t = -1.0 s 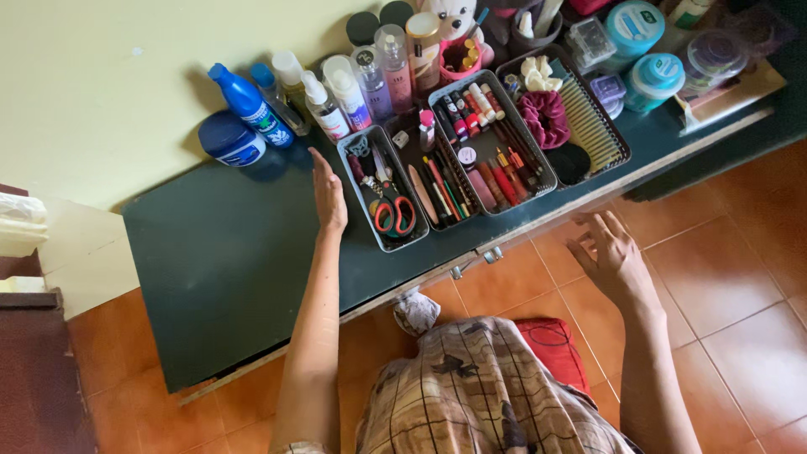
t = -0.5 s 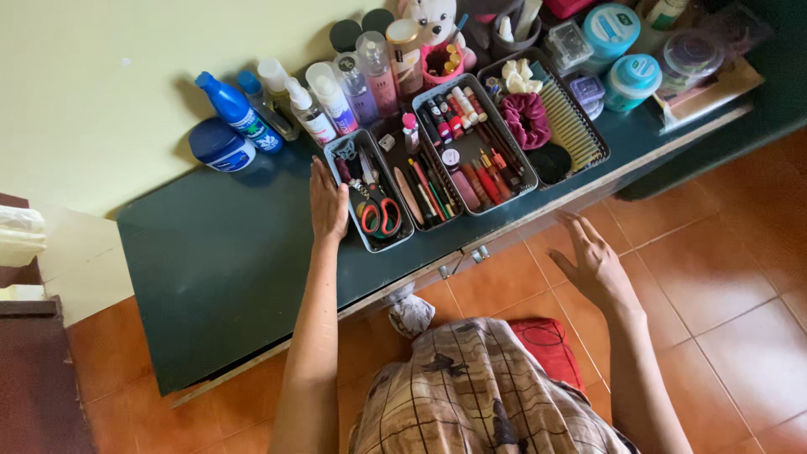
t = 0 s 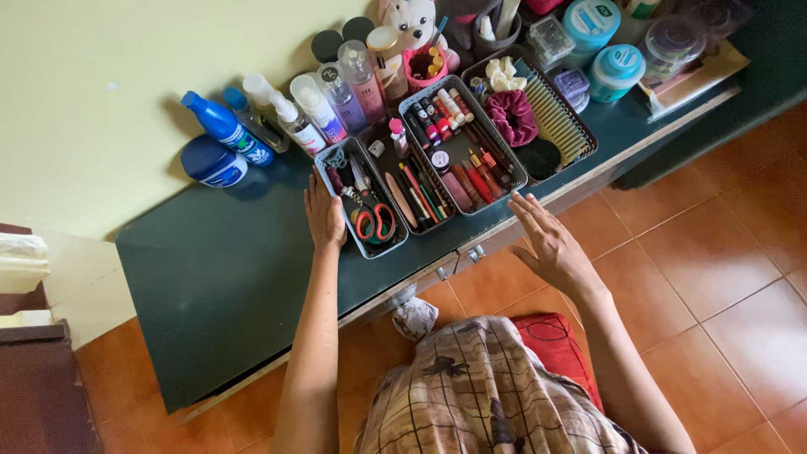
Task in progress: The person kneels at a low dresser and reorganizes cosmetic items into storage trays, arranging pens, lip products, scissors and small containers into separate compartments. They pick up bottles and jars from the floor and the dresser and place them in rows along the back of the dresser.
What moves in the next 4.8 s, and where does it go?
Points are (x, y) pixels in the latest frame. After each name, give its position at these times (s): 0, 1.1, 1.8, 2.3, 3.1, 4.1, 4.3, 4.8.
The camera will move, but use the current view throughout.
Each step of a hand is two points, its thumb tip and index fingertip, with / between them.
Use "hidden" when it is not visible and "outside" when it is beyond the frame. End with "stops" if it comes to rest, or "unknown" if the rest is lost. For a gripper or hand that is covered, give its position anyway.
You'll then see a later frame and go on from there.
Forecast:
left hand: (337, 191)/(320, 162) (325, 221)/(324, 196) (320, 216)/(324, 204) (316, 220)/(314, 208) (432, 229)/(416, 193) (476, 220)/(474, 174) (465, 200)/(468, 147) (513, 125)/(505, 43)
right hand: (509, 248)/(513, 200) (517, 238)/(518, 190) (525, 232)/(526, 178) (523, 239)/(524, 188) (516, 238)/(531, 186) (536, 243)/(573, 184) (541, 212)/(589, 148) (553, 145)/(619, 58)

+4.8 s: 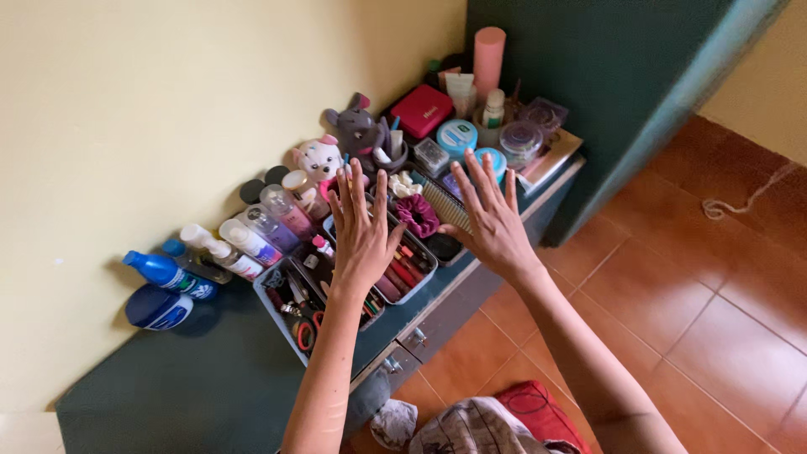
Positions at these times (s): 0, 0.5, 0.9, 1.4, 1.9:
left hand: (407, 222)/(378, 169) (422, 239)/(397, 182) (413, 246)/(394, 190) (380, 318)/(339, 280) (353, 323)/(308, 293)
right hand: (437, 231)/(458, 165) (457, 241)/(476, 175) (463, 234)/(480, 168) (481, 291)/(493, 238) (465, 291)/(479, 239)

